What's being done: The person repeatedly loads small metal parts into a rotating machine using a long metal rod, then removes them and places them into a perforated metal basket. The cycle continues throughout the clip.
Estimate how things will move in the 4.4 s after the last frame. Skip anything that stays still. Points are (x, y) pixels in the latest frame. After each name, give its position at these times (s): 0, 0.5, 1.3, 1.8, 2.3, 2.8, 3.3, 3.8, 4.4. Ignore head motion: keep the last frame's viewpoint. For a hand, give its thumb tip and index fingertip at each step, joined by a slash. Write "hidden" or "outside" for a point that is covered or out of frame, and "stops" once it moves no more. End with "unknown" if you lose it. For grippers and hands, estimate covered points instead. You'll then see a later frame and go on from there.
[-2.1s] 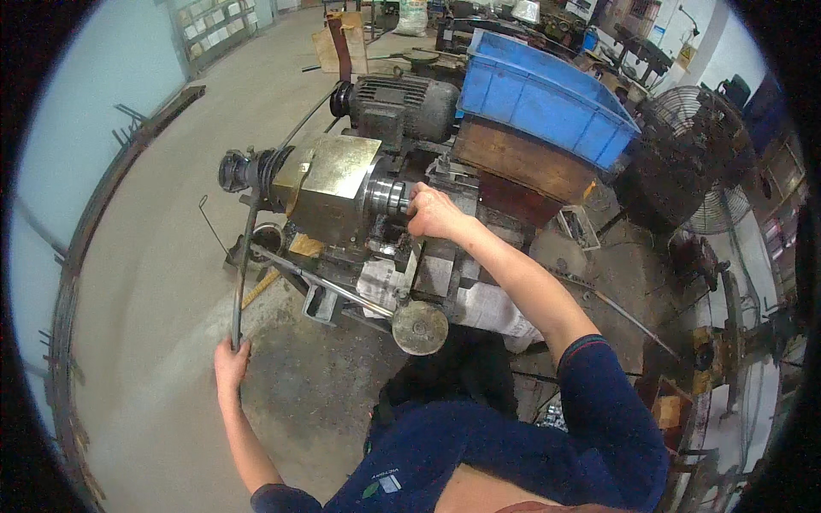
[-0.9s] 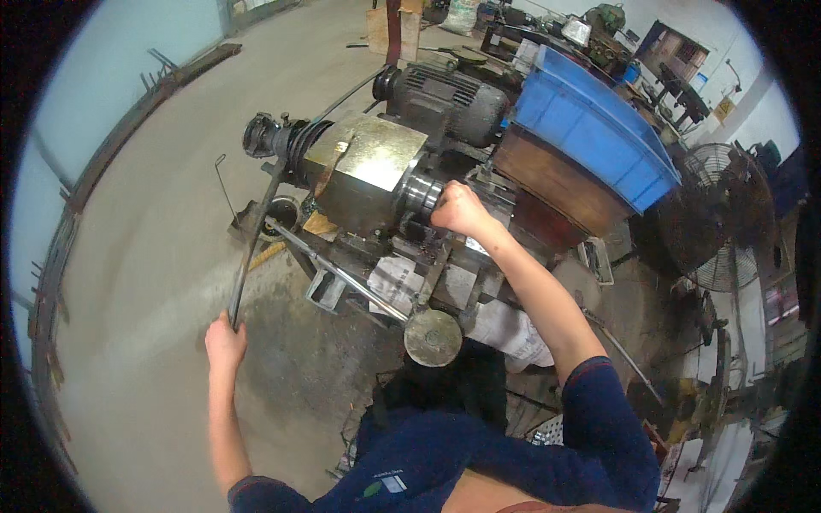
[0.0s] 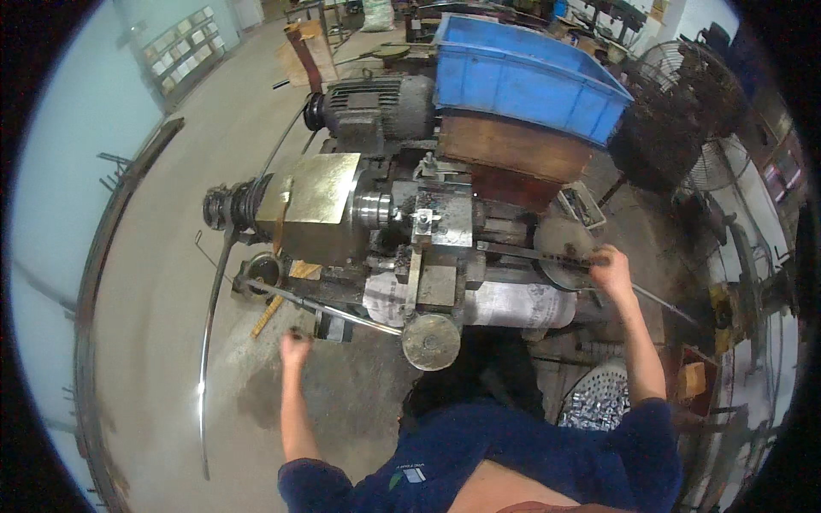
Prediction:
long metal clamping lever rod: (207, 340) (207, 340) (207, 340) (207, 340) (207, 340) (207, 340) (207, 340) (234, 334) (243, 300)
carriage feed lever with disc: (661, 303) (644, 292) (605, 345) (614, 333) (654, 299) stops
small metal part: (396, 212) (396, 212) (396, 212) (396, 212) (396, 212) (396, 212) (396, 212) (385, 211) (507, 64)
left hand: (306, 335)/(295, 327) (299, 318)/(293, 315) (290, 284)/(296, 292) (287, 283)/(292, 297) (300, 312)/(293, 309) (340, 327)/(329, 327) (295, 331)/(287, 326) (251, 365)/(239, 373) (257, 346)/(255, 345)
right hand: (596, 271)/(594, 258) (645, 305)/(652, 292) (603, 375)/(609, 371) (619, 356)/(630, 350) (594, 331)/(608, 306) (581, 345)/(582, 332) (545, 253)/(539, 235) (398, 232)/(395, 219) (506, 98)/(499, 73)

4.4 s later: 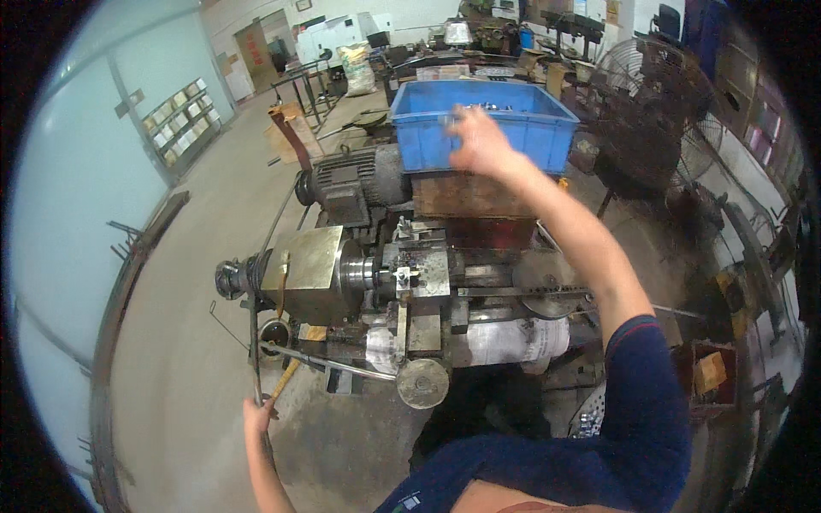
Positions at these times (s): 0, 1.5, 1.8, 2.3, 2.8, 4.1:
long metal clamping lever rod: (254, 359) (257, 362) (258, 368) (259, 395) (259, 400) (231, 397)
carriage feed lever with disc: (665, 309) (665, 309) (665, 309) (665, 309) (665, 309) (644, 306)
small metal part: hidden (628, 395) (632, 354) (399, 262) (391, 262) (380, 274)
left hand: (270, 401)/(269, 401) (266, 398)/(263, 398) (270, 398)/(270, 399) (279, 434)/(264, 431) (279, 441)/(268, 440) (317, 383)/(315, 378)
right hand: (456, 156)/(447, 134) (624, 399)/(628, 400) (630, 359)/(625, 358) (404, 280)/(401, 272) (382, 277)/(385, 271) (618, 310)/(619, 298)

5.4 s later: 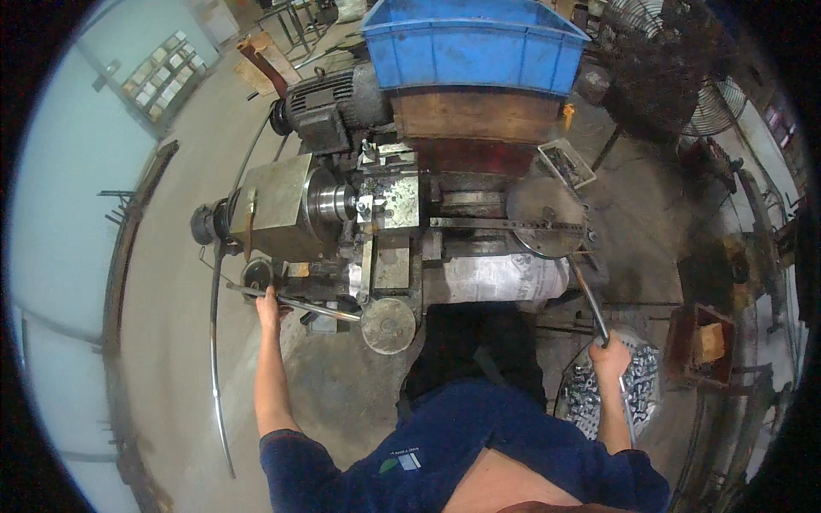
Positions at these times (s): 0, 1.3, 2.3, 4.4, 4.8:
long metal clamping lever rod: (213, 353) (213, 353) (228, 320) (225, 301) (222, 298)
carriage feed lever with disc: (598, 321) (650, 250) stops
perforated metal basket: (608, 389) (608, 389) hidden (609, 396) (558, 383)
left hand: (272, 284)/(278, 293) (327, 321)/(311, 318) (249, 359)/(242, 362) (235, 342)/(234, 342) (231, 341)/(233, 341)
right hand: (600, 347)/(611, 338) (582, 302)/(584, 284) (356, 218)/(356, 209) (639, 358)/(646, 361) (613, 360)/(616, 357)

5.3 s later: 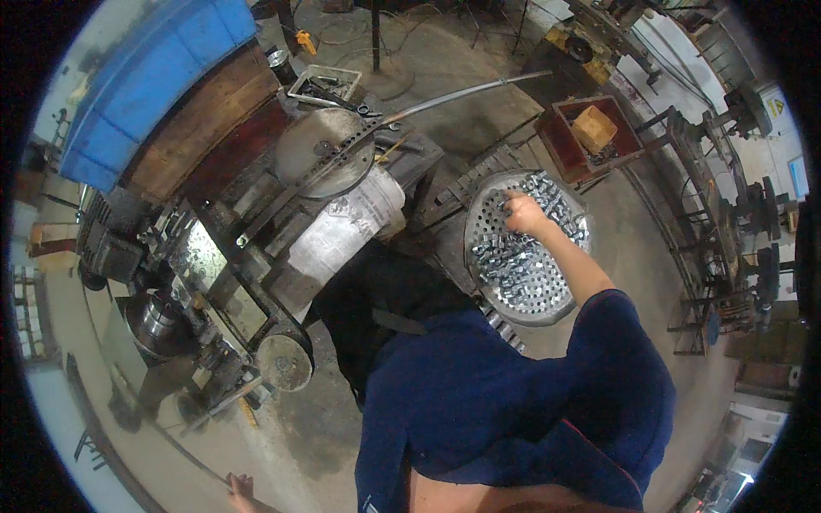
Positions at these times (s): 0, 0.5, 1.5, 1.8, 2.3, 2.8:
long metal clamping lever rod: (192, 457) (193, 449) (236, 456) (235, 452) (241, 456) (224, 478)
small metal part: (507, 209) (510, 212) (171, 295) (170, 295) (164, 302) (166, 294)
left hand: (229, 476)/(231, 475) (236, 475)/(234, 472) (286, 485)/(284, 491) (284, 484)/(281, 490) (281, 486)/(281, 492) outside
right hand: (510, 220)/(507, 209) (509, 212)/(513, 206) (189, 296)/(185, 287) (185, 296)/(183, 287) (171, 305)/(172, 294) (173, 301)/(171, 289)

